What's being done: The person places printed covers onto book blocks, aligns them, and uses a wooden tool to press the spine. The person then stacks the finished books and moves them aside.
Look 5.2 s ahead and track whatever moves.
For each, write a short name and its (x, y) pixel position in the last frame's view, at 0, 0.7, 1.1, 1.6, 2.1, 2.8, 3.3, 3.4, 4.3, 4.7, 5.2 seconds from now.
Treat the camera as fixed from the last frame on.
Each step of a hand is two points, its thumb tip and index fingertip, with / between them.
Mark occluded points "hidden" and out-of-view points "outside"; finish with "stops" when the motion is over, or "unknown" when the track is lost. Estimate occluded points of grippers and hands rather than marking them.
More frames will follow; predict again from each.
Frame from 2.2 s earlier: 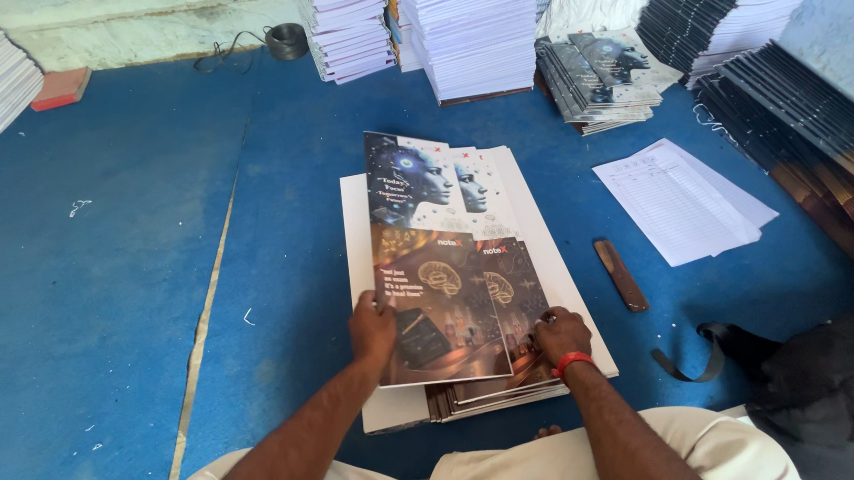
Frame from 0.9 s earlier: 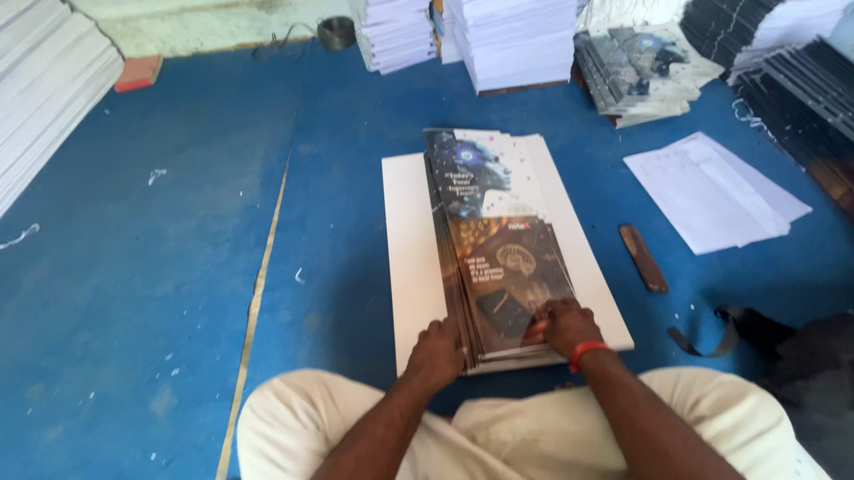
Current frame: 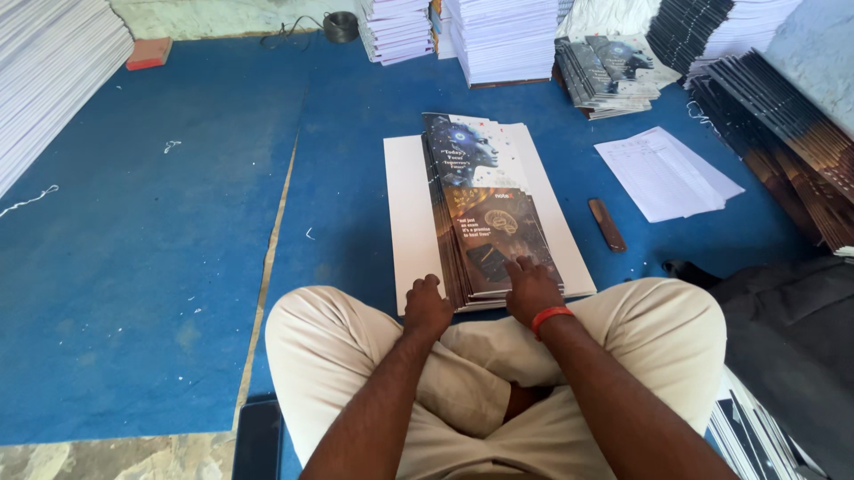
stack of folded printed covers: (488, 213) (500, 217) (500, 213) (473, 206) (472, 201) (509, 172) (473, 207) (472, 212) (482, 228) (489, 238) (489, 237)
left hand: (447, 301)/(436, 281) (445, 304)/(436, 290) (443, 298)/(430, 293) (461, 249)/(422, 265) (462, 246)/(446, 249) (425, 248)/(423, 232) (381, 244)/(386, 235) (378, 235)/(385, 226) (364, 243)/(351, 193) (360, 257)/(340, 202) (357, 259)/(339, 200)
right hand: (515, 290)/(508, 263) (515, 296)/(515, 268) (512, 282)/(520, 258) (527, 271)/(544, 268) (520, 281)/(528, 277) (523, 241)/(520, 203) (523, 197)/(515, 186) (527, 204)/(527, 196) (603, 260)/(607, 203) (618, 272)/(637, 214) (613, 273)/(633, 210)

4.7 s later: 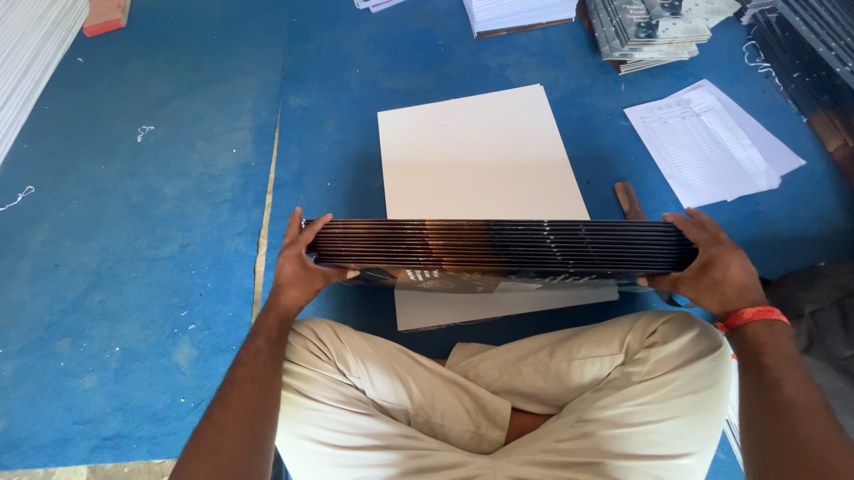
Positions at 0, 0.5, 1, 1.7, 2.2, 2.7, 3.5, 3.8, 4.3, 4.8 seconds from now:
stack of folded printed covers: (496, 251) (496, 249) (491, 257) (487, 231) (490, 238) (481, 235) (495, 249) (495, 220) (489, 231) (492, 207)
left hand: (355, 276)/(328, 216) (352, 280)/(327, 214) (328, 259)/(329, 250) (417, 264)/(401, 196) (481, 259)/(452, 210) (438, 262)/(436, 199) (380, 278)/(387, 229) (354, 241)/(357, 227) (386, 250)/(371, 227) (390, 246)/(381, 174)
right hand: (644, 285)/(670, 216) (638, 284)/(666, 208) (642, 261)/(650, 238) (551, 268)/(560, 190) (502, 256)/(520, 221) (507, 257)/(507, 199) (577, 264)/(570, 224) (597, 231)/(602, 204) (574, 244)/(581, 218) (587, 242)/(579, 157)

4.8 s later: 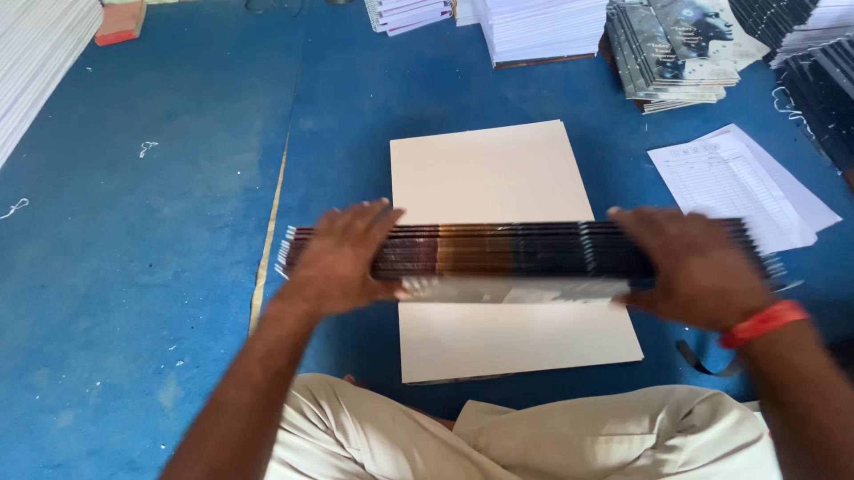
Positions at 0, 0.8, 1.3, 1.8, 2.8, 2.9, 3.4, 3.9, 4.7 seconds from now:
stack of folded printed covers: (518, 257) (514, 259) (502, 270) (508, 264) (507, 267) (507, 269) (508, 267) (508, 267) (506, 277)
left hand: (404, 291)/(400, 214) (406, 270)/(394, 254) (400, 292)/(404, 233) (394, 265)/(393, 246) (351, 278)/(345, 236) (349, 280)/(338, 238) (349, 274)/(340, 235) (348, 269)/(344, 224) (333, 281)/(343, 258)
right hand: (619, 302)/(616, 211) (605, 266)/(618, 243) (601, 301)/(595, 233) (617, 271)/(624, 252) (646, 290)/(664, 247) (656, 295)/(670, 253) (657, 292)/(673, 246) (663, 293)/(674, 239) (664, 285)/(682, 265)

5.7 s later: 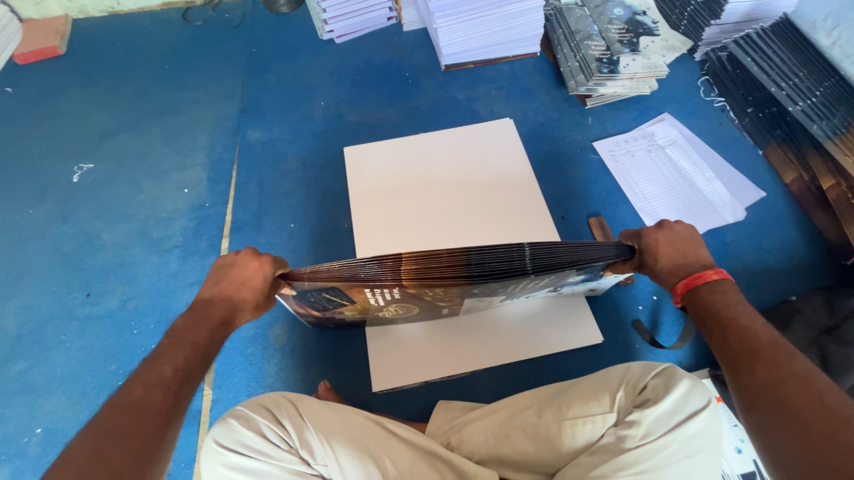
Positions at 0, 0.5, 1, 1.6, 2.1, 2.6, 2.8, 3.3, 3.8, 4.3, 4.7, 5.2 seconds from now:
left hand: (275, 287)/(282, 282) (273, 280)/(278, 273) (328, 278)/(330, 269) (342, 281)/(347, 258) (379, 272)/(370, 264) (411, 267)/(413, 263) (414, 266)/(414, 265) (456, 271)/(448, 269) (456, 269)/(454, 262) stops
right hand: (609, 271)/(626, 252) (530, 285)/(536, 229) (500, 269)/(518, 257) (500, 271)/(518, 257) (499, 272)/(516, 260) (494, 273)/(517, 262) (492, 274)/(516, 263) (494, 275)/(513, 260) (479, 283)/(482, 246) (486, 277)/(489, 253) (510, 265)/(515, 257) (547, 270)/(548, 250)

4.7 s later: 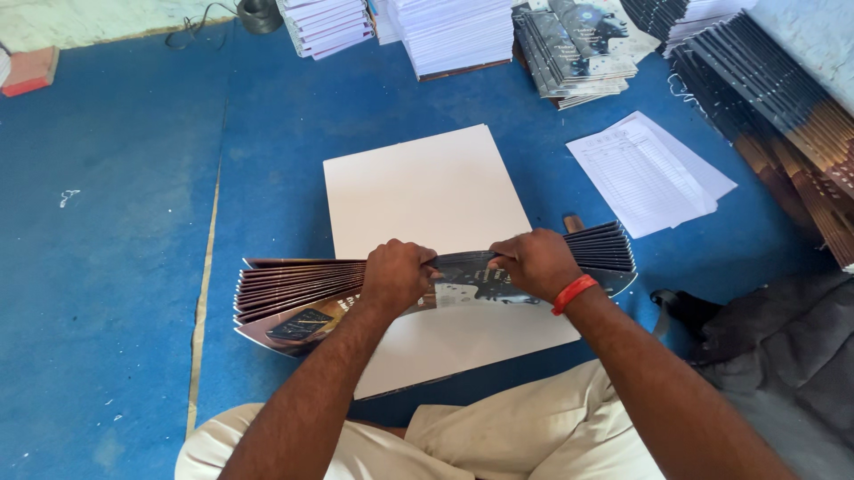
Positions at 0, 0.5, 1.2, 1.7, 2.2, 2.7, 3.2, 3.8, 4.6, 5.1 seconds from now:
stack of folded printed covers: (438, 280) (432, 284) (427, 283) (426, 284) (420, 289) (429, 272) (496, 179) (637, 127) outside (824, 130)
left hand: (436, 269)/(435, 258) (435, 268)/(434, 258) (434, 274)/(429, 261) (429, 271)/(430, 258) (425, 285)/(420, 279) (440, 272)/(432, 269) (521, 154)/(504, 164) (701, 35)/(688, 62) outside (847, 9)/(736, 33)
right hand: (488, 263)/(492, 256) (523, 267)/(524, 248) (573, 271)/(571, 241) (594, 280)/(587, 233) (600, 265)/(600, 247) (614, 245)/(639, 181) (532, 260)/(608, 167) (769, 118)/(770, 67) outside outside

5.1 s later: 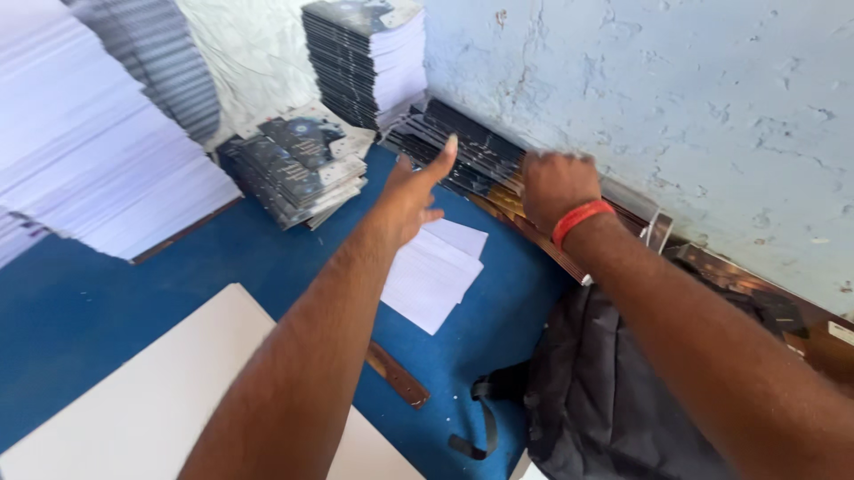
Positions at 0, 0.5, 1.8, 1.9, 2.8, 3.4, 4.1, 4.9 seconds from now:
printed cover sheet with white back: (173, 400) (173, 400) (241, 472) (243, 473) (221, 478) (224, 455) (227, 449) (236, 446)
left hand: (452, 146)/(399, 160) (361, 320)/(308, 297) outside outside outside outside outside outside
right hand: (524, 190)/(537, 172) (445, 310)/(459, 292) outside/(385, 449) outside/(380, 452) outside outside outside/(122, 470) outside/(120, 452)

